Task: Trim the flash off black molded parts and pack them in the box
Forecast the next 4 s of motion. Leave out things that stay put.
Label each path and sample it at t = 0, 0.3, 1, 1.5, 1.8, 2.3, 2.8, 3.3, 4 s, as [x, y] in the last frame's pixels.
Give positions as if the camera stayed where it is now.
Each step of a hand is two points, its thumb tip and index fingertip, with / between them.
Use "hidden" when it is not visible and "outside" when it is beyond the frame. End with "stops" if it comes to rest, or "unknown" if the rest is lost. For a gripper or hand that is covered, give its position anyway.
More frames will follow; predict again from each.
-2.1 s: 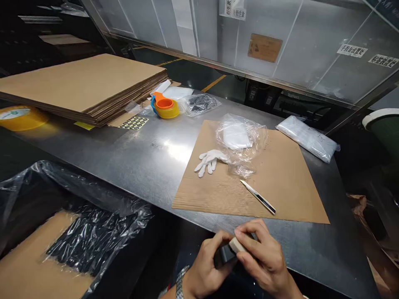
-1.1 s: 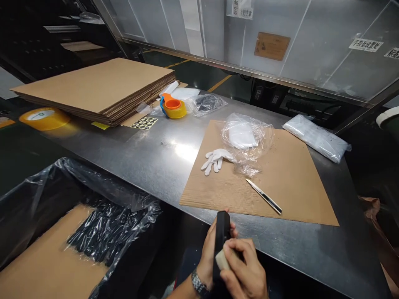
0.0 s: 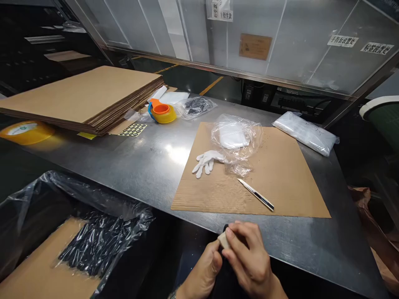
black molded plastic shell: [224, 259] [222, 257] [215, 227] [210, 238] [207, 247] [212, 254] [220, 261] stops
beige wedge-shaped block: [224, 241] [240, 228] [211, 258] [236, 239] [277, 188] [282, 190] stops
left hand: [221, 249]/[237, 240] [222, 229]/[237, 230] [208, 212]/[222, 213] [215, 212]/[229, 215] [212, 215]/[225, 212] [225, 228]/[236, 252] [215, 238]/[240, 282] [215, 233]/[238, 285] [216, 234]/[238, 285]
right hand: [235, 245]/[229, 227] [241, 234]/[239, 219] [220, 264]/[212, 247] [238, 253]/[234, 242] [275, 193]/[278, 185] [234, 229]/[226, 214] [233, 241]/[233, 234] [234, 242]/[235, 241] [233, 239]/[231, 238]

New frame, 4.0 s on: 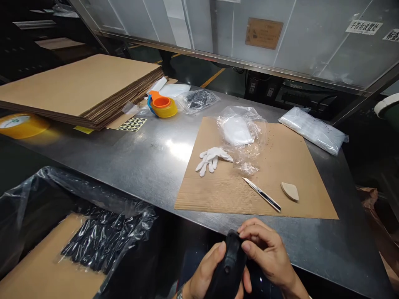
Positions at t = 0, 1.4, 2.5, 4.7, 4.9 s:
black molded plastic shell: [228, 266] [204, 225] [198, 225] [178, 236] [177, 236]
metal utility knife: [263, 194] hidden [218, 278] hidden hidden
left hand: [225, 238]/[249, 293] [190, 204]/[212, 199] [182, 207]/[208, 201] [148, 244]/[178, 211] [147, 245]/[176, 212]

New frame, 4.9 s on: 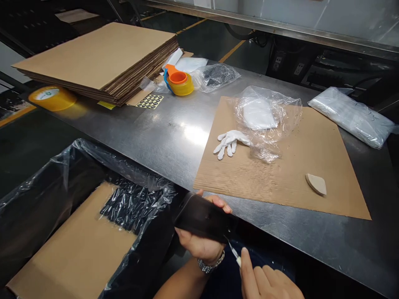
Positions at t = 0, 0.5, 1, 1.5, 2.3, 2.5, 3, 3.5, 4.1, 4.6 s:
black molded plastic shell: [204, 218] [208, 216] [220, 209] [225, 211] [226, 214] [226, 215] [227, 216] [226, 215] [230, 214] [231, 215]
metal utility knife: hidden hidden [263, 242] [257, 248] [256, 249] [256, 250] [256, 251] [256, 248] stops
left hand: [176, 222]/[203, 193] [184, 216]/[207, 192] [202, 191]/[224, 186] [211, 189]/[233, 193] [211, 191]/[236, 193] [211, 192]/[237, 194] [211, 193]/[236, 197] [211, 192]/[236, 194] [221, 188]/[242, 196] [222, 187]/[243, 202]

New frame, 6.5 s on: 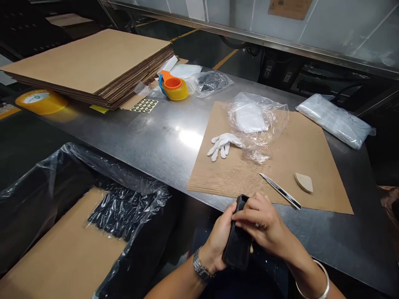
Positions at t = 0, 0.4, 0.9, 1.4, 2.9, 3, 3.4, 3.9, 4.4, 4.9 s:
black molded plastic shell: [239, 235] [242, 239] [244, 240] [244, 240] [243, 230] [243, 228] [245, 221] [250, 185] [248, 177] [248, 183]
small clear plastic bag: hidden hidden hidden hidden hidden hidden hidden hidden [251, 122] [256, 144]
left hand: [237, 204]/[251, 221] [239, 207]/[259, 234] [236, 209]/[246, 218] [237, 213]/[247, 222] [234, 203]/[247, 209] unknown
right hand: [238, 220]/[230, 221] [245, 210]/[240, 198] [251, 218]/[249, 196] [260, 206]/[248, 202] [251, 209]/[250, 201] [250, 206]/[248, 202] [260, 183]/[256, 195] [265, 135]/[265, 141] [251, 122]/[252, 118] [263, 128]/[261, 129]

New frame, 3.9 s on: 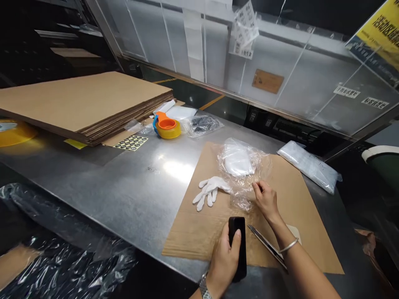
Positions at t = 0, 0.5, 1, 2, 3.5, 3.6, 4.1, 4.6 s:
black molded plastic shell: [238, 248] [235, 234] [236, 242] [236, 242] [234, 252] [226, 279] stops
small clear plastic bag: hidden [239, 167] [244, 191] [247, 215] [212, 232] [216, 227] [220, 231] [215, 227]
left hand: [239, 231]/[238, 222] [229, 225]/[227, 211] [235, 198]/[237, 190] [243, 211]/[245, 205] [200, 242]/[204, 235] [203, 242]/[208, 235] [208, 253]/[215, 244] [205, 257]/[213, 237]
right hand: [252, 183]/[253, 188] [239, 166]/[240, 162] [250, 177]/[248, 176] [251, 222]/[254, 232] [244, 264]/[241, 273] [237, 279]/[233, 289] [238, 282]/[232, 284] [237, 282]/[228, 288]

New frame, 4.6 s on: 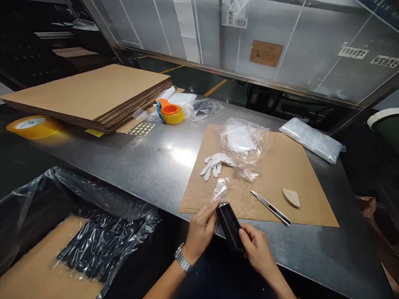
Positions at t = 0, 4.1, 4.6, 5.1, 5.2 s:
black molded plastic shell: hidden hidden outside [332, 198] [279, 205]
right hand: [241, 229]/[234, 234] [389, 197]/[374, 183] outside [302, 220]/[303, 197] [284, 208]/[279, 194]

